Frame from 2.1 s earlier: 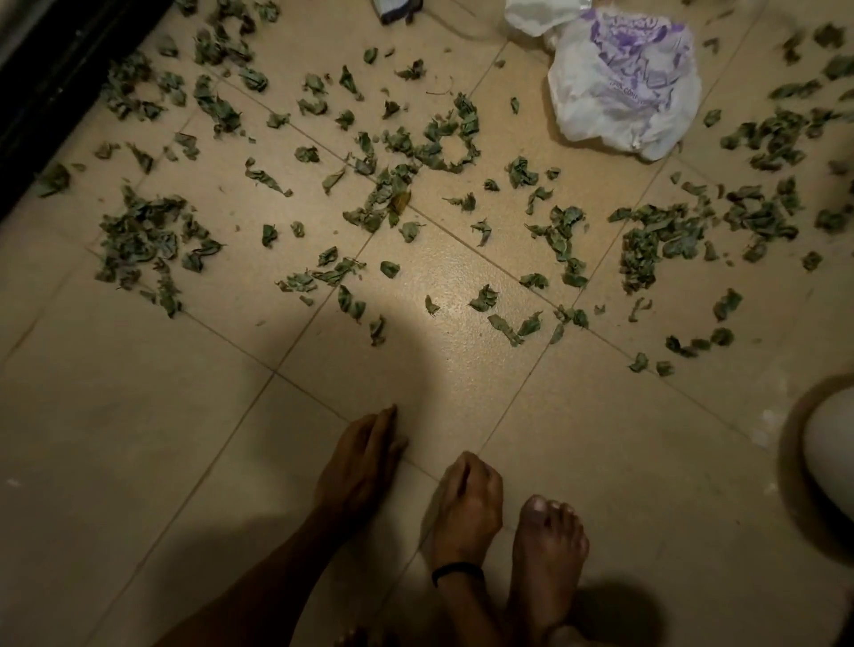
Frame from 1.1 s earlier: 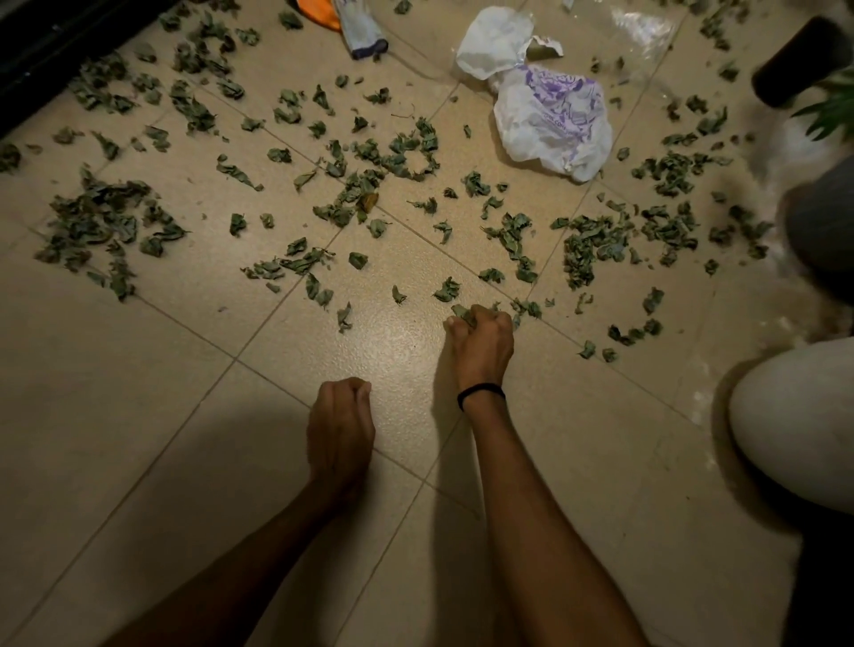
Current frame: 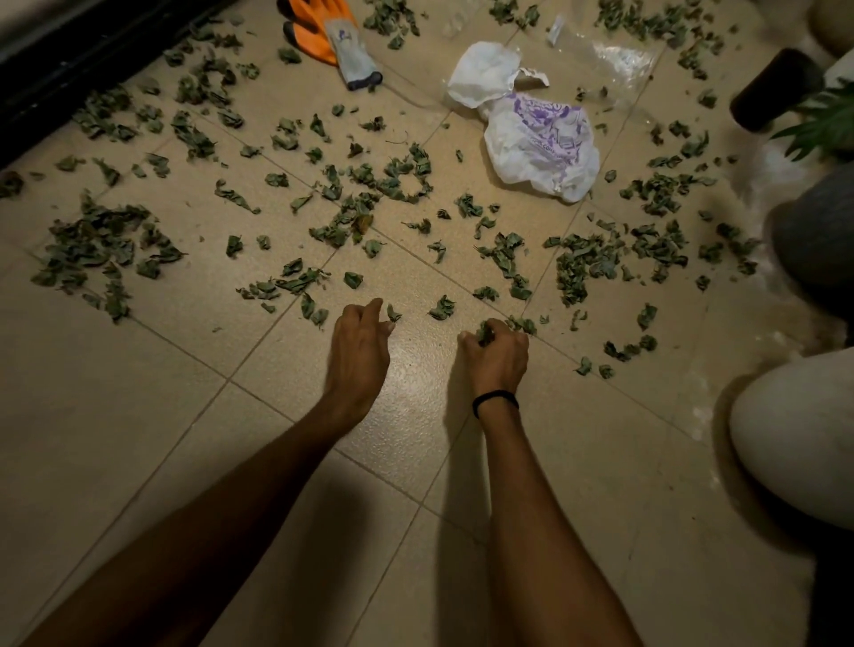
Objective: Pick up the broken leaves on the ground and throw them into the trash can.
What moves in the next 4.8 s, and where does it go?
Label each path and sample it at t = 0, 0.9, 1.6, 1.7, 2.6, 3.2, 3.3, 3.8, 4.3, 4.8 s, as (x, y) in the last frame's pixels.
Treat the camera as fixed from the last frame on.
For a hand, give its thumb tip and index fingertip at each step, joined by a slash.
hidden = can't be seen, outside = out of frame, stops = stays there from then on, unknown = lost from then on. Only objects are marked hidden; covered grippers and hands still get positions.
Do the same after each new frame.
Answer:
handful of dried green leaves: (484, 334) (434, 308) (418, 312) (410, 316) (368, 300) hidden hidden hidden (317, 271) (336, 277)
handful of dried green leaves: hidden (361, 327) (311, 344) hidden hidden hidden hidden (238, 296) (230, 305) (223, 314)
left hand: (389, 325)/(377, 300) (354, 315)/(365, 316) (296, 334)/(306, 321) (275, 322)/(292, 316) (270, 302)/(282, 316) (231, 307)/(250, 321) (230, 298)/(249, 318) (223, 314)/(231, 292) (272, 296)/(261, 296) (201, 300)/(202, 295)
right hand: (472, 333)/(487, 326) (437, 310)/(435, 302) (418, 316)/(418, 317) (412, 320)/(409, 316) (367, 301)/(362, 291) (347, 283)/(352, 280) (344, 274)/(347, 269) (297, 284)/(310, 282) (313, 268)/(316, 270) (295, 275)/(293, 271)

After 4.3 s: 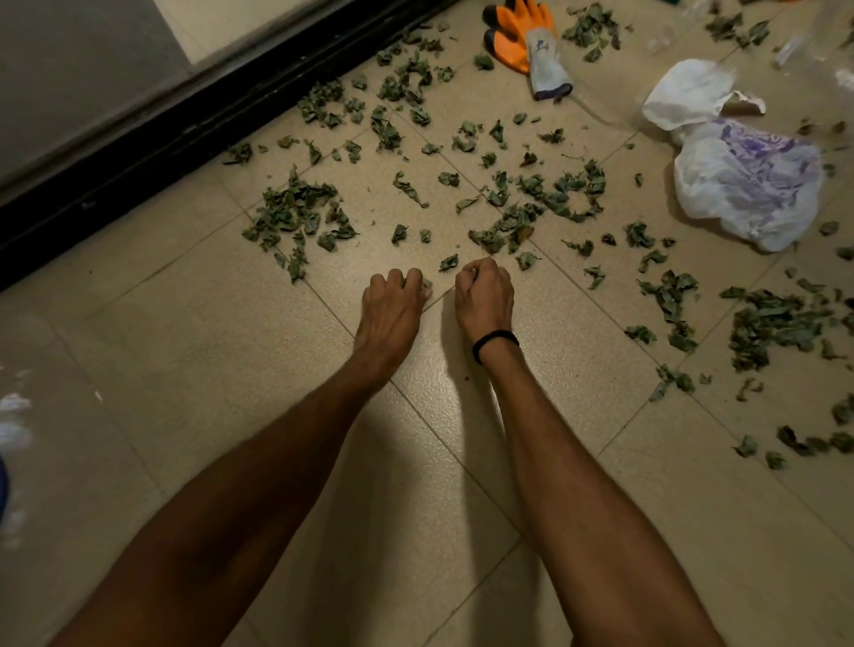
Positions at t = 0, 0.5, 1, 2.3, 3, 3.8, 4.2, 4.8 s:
handful of dried green leaves: (472, 273) (490, 283) (511, 295) hidden hidden hidden hidden (448, 308)
handful of dried green leaves: (387, 289) (380, 296) (371, 304) hidden hidden (391, 301) hidden hidden
left hand: (425, 288)/(413, 287) (367, 279)/(367, 274) (358, 259)/(362, 297) (466, 309)/(447, 291) (408, 284)/(422, 298) (411, 287)/(403, 298) (426, 308)/(420, 314) (345, 285)/(362, 309)
right hand: (469, 270)/(469, 272) (449, 273)/(446, 269) (518, 270)/(514, 282) (513, 331)/(518, 348) (510, 312)/(509, 315) (465, 306)/(463, 306) (498, 291)/(483, 302) (434, 297)/(433, 302)

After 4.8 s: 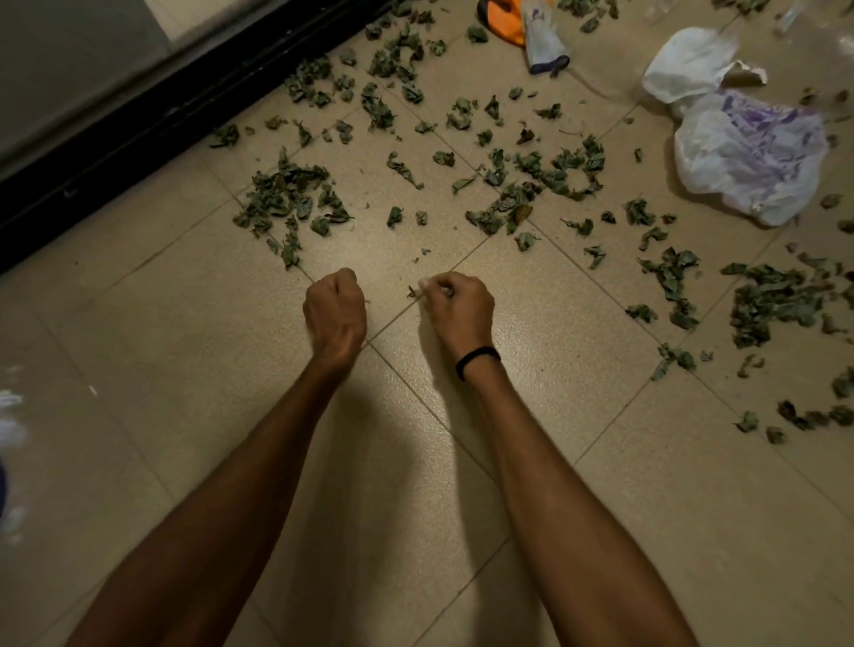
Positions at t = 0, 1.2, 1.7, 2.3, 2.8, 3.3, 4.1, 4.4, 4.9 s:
handful of dried green leaves: (447, 291) (427, 258) (465, 228) (449, 239) (472, 270) (464, 285) (491, 322) (491, 328) (473, 323)
left hand: (341, 270)/(359, 294) (335, 215)/(349, 248) (398, 225)/(394, 222) (364, 212)/(370, 237) (402, 240)/(404, 245) (353, 232)/(369, 246) (403, 248)/(400, 260) (368, 221)/(378, 232) (367, 240)/(374, 252)
right hand: (432, 280)/(431, 286) (423, 252)/(422, 256) (444, 220)/(443, 214) (448, 210)/(445, 216) (443, 258)/(443, 262) (455, 278)/(447, 284) (475, 284)/(477, 282) (473, 291)/(473, 287) (455, 288)/(454, 288)

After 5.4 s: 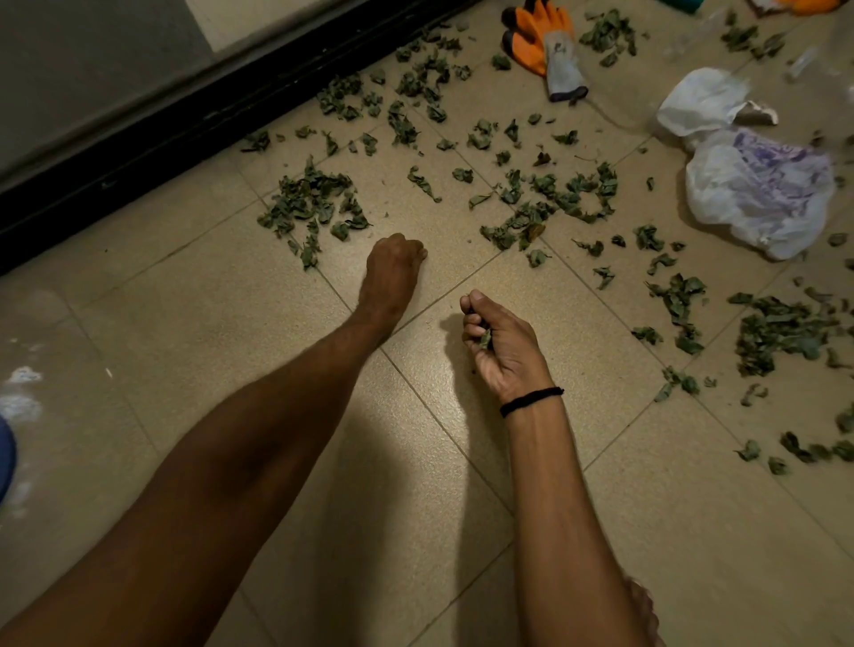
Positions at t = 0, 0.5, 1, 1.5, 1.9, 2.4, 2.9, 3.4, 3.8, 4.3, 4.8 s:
handful of dried green leaves: (484, 337) (449, 319) (182, 317) outside hidden hidden hidden hidden hidden hidden hidden
handful of dried green leaves: (310, 251) (310, 251) (310, 251) (310, 251) (310, 251) (310, 251) (310, 246) (310, 242) (314, 241) (341, 228) (342, 232)
handful of dried green leaves: (276, 221) (276, 221) (276, 221) (276, 221) (276, 221) (276, 221) (276, 221) (276, 221) (271, 216) (258, 218) hidden
left hand: (417, 251)/(413, 267) (369, 234)/(377, 247) (35, 240)/(53, 253) outside outside outside (151, 116)/(172, 154) (246, 217)/(234, 199) (282, 223)/(268, 214) (264, 225)/(259, 226) (250, 217)/(272, 218)
right hand: (468, 302)/(467, 298) (425, 282)/(424, 281) (124, 285)/(118, 288) outside outside outside (241, 209)/(220, 216) (296, 252)/(315, 241) (314, 252)/(320, 241) (350, 232)/(348, 224) (341, 236)/(339, 234)

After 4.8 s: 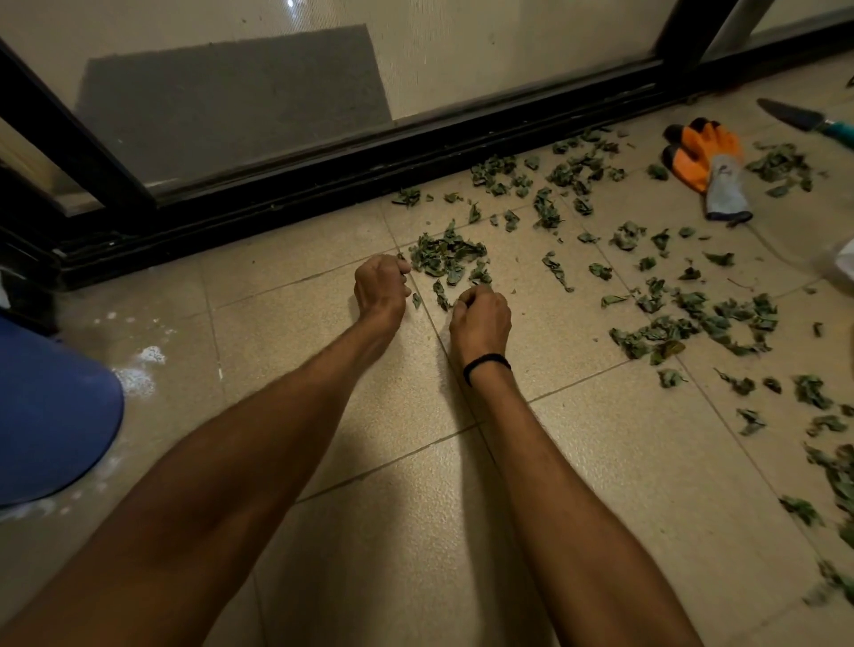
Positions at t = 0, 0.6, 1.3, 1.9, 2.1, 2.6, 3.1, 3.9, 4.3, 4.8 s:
handful of dried green leaves: (468, 299) (454, 305) (444, 295) (512, 295) (491, 287) (505, 293) (505, 287) (505, 276) (476, 280) (453, 296)
handful of dried green leaves: hidden hidden hidden (401, 258) (412, 260) (425, 264) (437, 267) (401, 250) (410, 255) (421, 262)
left hand: (390, 265)/(409, 271) (398, 277)/(406, 278) (383, 270)/(385, 275) (418, 255)/(396, 255) (415, 261)/(396, 256) (385, 259)/(393, 247) (449, 271)/(423, 261) (402, 257)/(422, 250) (400, 224)/(410, 259) (410, 228)/(410, 251)
right hand: (466, 303)/(465, 300) (460, 282)/(460, 295) (444, 298)/(449, 296) (495, 273)/(503, 295) (468, 282)/(494, 284) (494, 285)/(489, 293) (476, 273)/(497, 270) (502, 276)/(501, 264) (472, 278)/(479, 277) (440, 293)/(454, 294)

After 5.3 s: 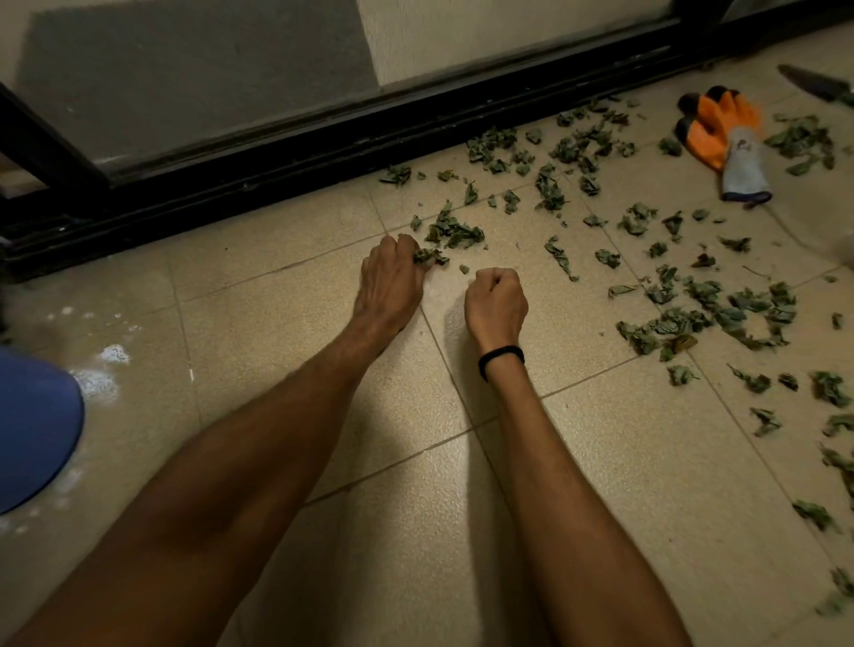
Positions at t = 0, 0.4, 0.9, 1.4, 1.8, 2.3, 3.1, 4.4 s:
handful of dried green leaves: (463, 281) (477, 277) (427, 256) (427, 261) (441, 264) (459, 269) hidden hidden
handful of dried green leaves: (423, 255) (417, 256) hidden hidden hidden hidden (386, 288) hidden
left hand: (424, 259)/(410, 255) (398, 262)/(419, 237) (369, 236)/(390, 241) (362, 218)/(383, 238) (408, 260)/(403, 257) (357, 242)/(363, 241) (405, 298)/(384, 282) (370, 227)/(383, 234)
right hand: (491, 274)/(481, 279) (471, 268)/(459, 273) (428, 270)/(435, 247) (430, 268)/(434, 263) (475, 264)/(462, 268) (460, 271)/(461, 271) (441, 282)/(438, 283) (477, 270)/(471, 281)

